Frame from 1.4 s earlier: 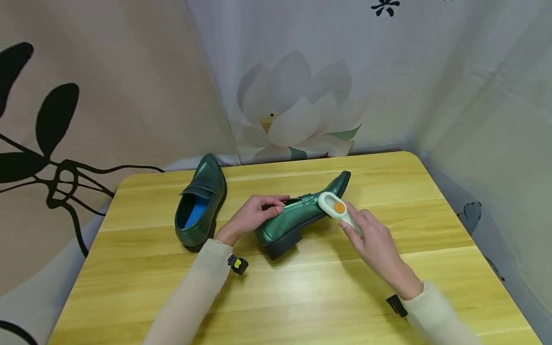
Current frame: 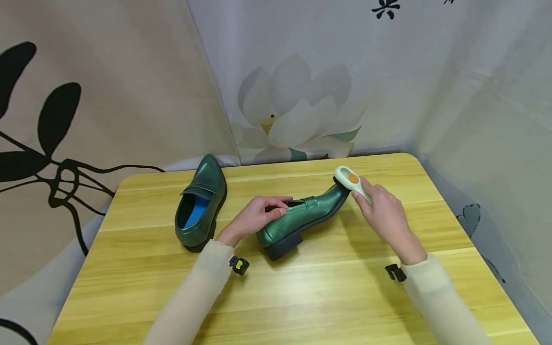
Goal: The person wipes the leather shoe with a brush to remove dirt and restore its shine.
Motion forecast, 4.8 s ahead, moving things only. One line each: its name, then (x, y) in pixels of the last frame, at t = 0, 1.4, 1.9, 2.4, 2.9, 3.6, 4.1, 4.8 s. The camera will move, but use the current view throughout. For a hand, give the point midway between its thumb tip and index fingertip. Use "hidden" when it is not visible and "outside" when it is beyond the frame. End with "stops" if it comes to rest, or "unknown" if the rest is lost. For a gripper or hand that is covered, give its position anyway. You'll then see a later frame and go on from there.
white and orange shoe brush: (354, 183) (333, 205) (368, 180) (359, 187) (347, 196) (311, 230) (316, 228) (321, 229)
right hand: (350, 186) (333, 206) (367, 181) (356, 189) (344, 199) (310, 231) (315, 231) (321, 231)

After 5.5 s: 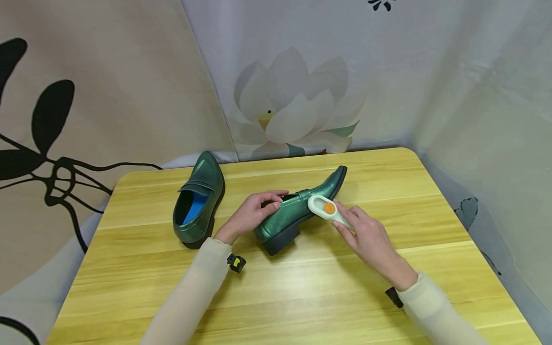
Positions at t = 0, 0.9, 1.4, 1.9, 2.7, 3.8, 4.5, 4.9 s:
white and orange shoe brush: (329, 211) (358, 168) (372, 167) (376, 178) (374, 185) (371, 188) (351, 204) (325, 213)
left hand: (278, 205) (279, 205) (279, 202) (281, 200) (284, 212) (288, 218) (277, 205) (280, 209)
right hand: (330, 212) (357, 169) (370, 169) (373, 180) (370, 187) (367, 190) (348, 206) (325, 215)

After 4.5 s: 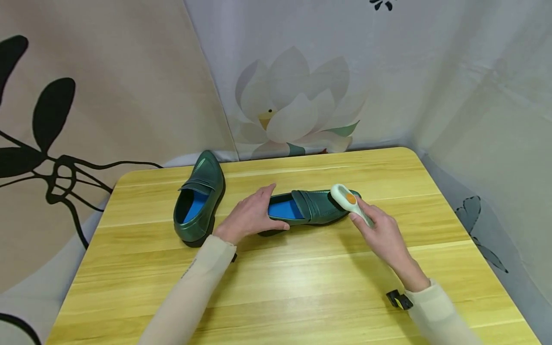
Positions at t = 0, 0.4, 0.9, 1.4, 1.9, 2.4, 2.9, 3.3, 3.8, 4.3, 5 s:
white and orange shoe brush: (351, 203) (325, 213) (361, 203) (329, 201) (317, 201) (308, 189) (320, 209) (312, 192) (322, 201) (326, 202) (320, 188)
right hand: (348, 206) (325, 214) (358, 205) (330, 203) (317, 203) (308, 192) (320, 212) (313, 195) (321, 204) (326, 204) (320, 191)

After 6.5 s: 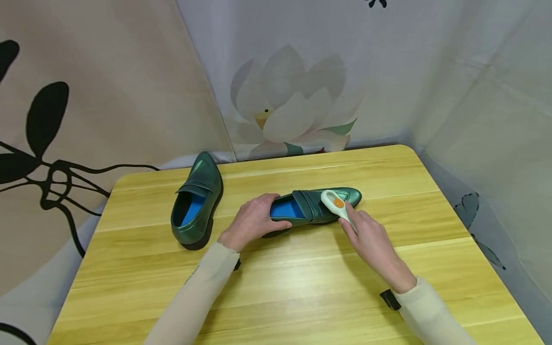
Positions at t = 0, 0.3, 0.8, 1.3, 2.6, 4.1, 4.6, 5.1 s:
white and orange shoe brush: (338, 207) (335, 191) (358, 194) (348, 201) (354, 192) (347, 186) (345, 188) (375, 197)
right hand: (338, 210) (334, 195) (355, 199) (348, 204) (353, 197) (345, 185) (343, 186) (374, 200)

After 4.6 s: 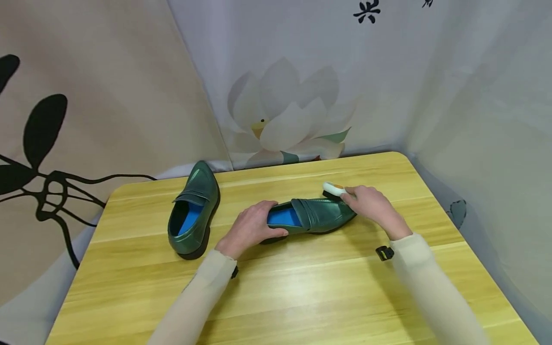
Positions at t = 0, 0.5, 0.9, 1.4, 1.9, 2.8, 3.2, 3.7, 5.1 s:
green leather loafer: (307, 216) (307, 215) (307, 215) (309, 215) (311, 201) (309, 209) (311, 212) (313, 214) (314, 217)
white and orange shoe brush: (340, 194) (370, 202) (339, 217) (366, 205) (360, 198) (359, 201) (360, 205) (379, 207) (341, 200)
left hand: (278, 217) (278, 217) (275, 219) (278, 217) (283, 204) (280, 224) (270, 213) (271, 218) (271, 222)
right hand: (338, 192) (368, 205) (342, 221) (365, 209) (362, 203) (359, 204) (361, 209) (379, 211) (341, 206)

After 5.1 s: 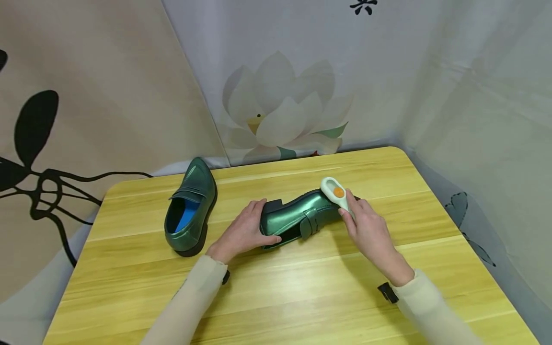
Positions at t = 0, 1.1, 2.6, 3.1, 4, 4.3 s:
white and orange shoe brush: (338, 196) (325, 204) (338, 190) (289, 206) (326, 193) (295, 207)
right hand: (338, 201) (329, 205) (339, 192) (294, 206) (328, 198) (299, 210)

